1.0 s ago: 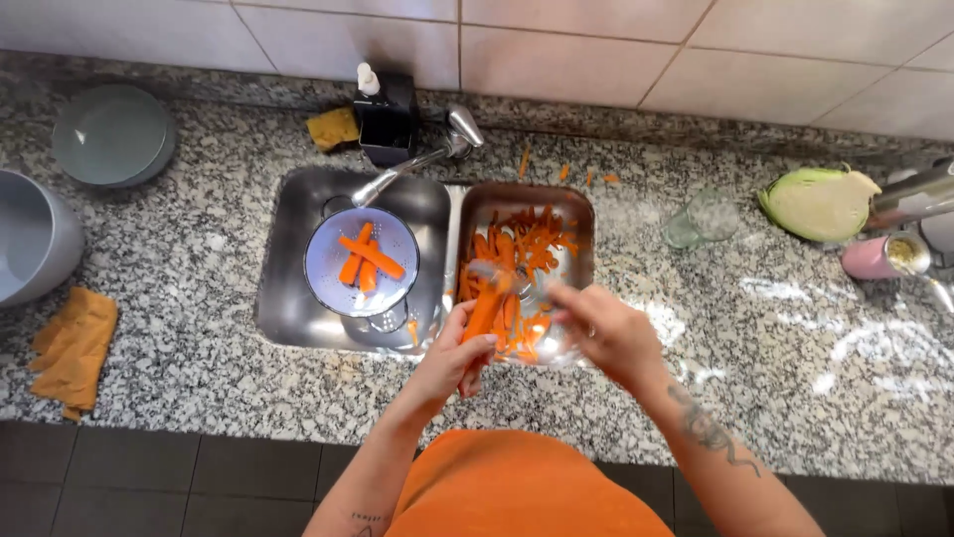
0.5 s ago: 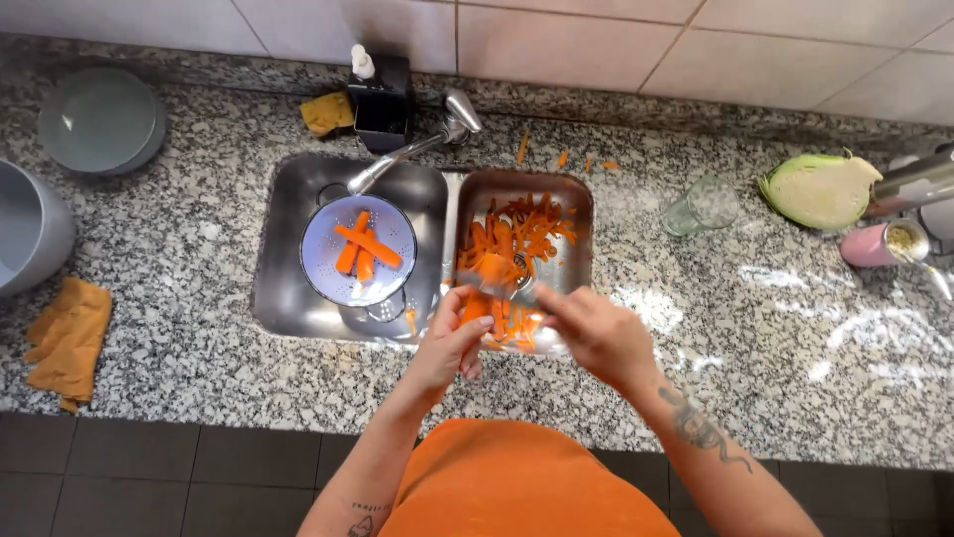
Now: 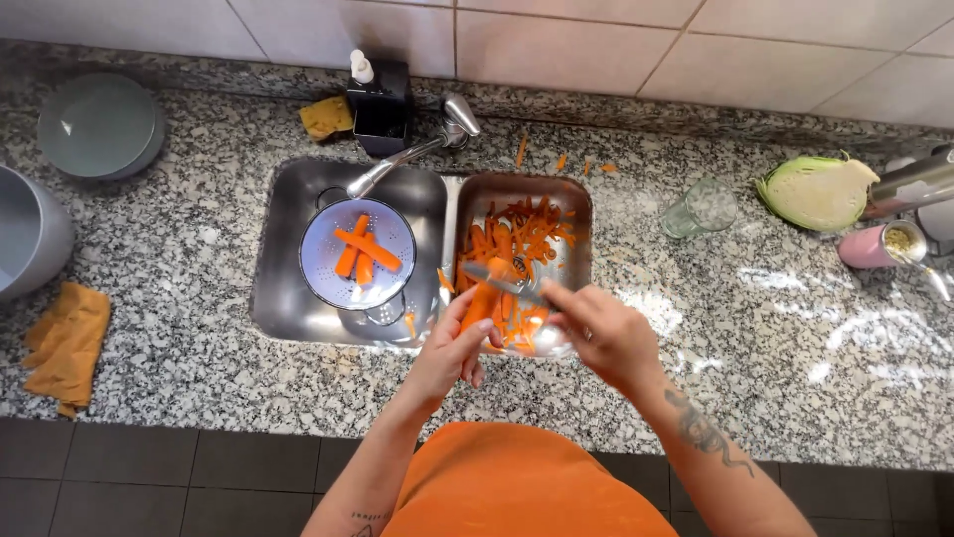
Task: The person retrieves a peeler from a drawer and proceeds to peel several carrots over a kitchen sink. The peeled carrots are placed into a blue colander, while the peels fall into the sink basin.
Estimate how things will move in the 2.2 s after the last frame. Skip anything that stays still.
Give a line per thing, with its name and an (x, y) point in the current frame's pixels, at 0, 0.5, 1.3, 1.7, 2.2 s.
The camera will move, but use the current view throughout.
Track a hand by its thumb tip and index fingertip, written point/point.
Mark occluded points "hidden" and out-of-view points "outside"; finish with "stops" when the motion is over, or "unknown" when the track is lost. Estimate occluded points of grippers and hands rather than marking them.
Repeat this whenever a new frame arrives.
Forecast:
small kitchen knife: (523, 292) (541, 270) (548, 261) (516, 301) (516, 298)
left hand: (491, 323)/(484, 286) (497, 327)/(488, 279) (487, 322)/(484, 286) (478, 318)/(486, 291) (472, 312)/(490, 289)
right hand: (550, 318)/(543, 287) (567, 296)/(560, 266) (572, 291)/(566, 265) (552, 320)/(542, 289) (548, 312)/(538, 288)

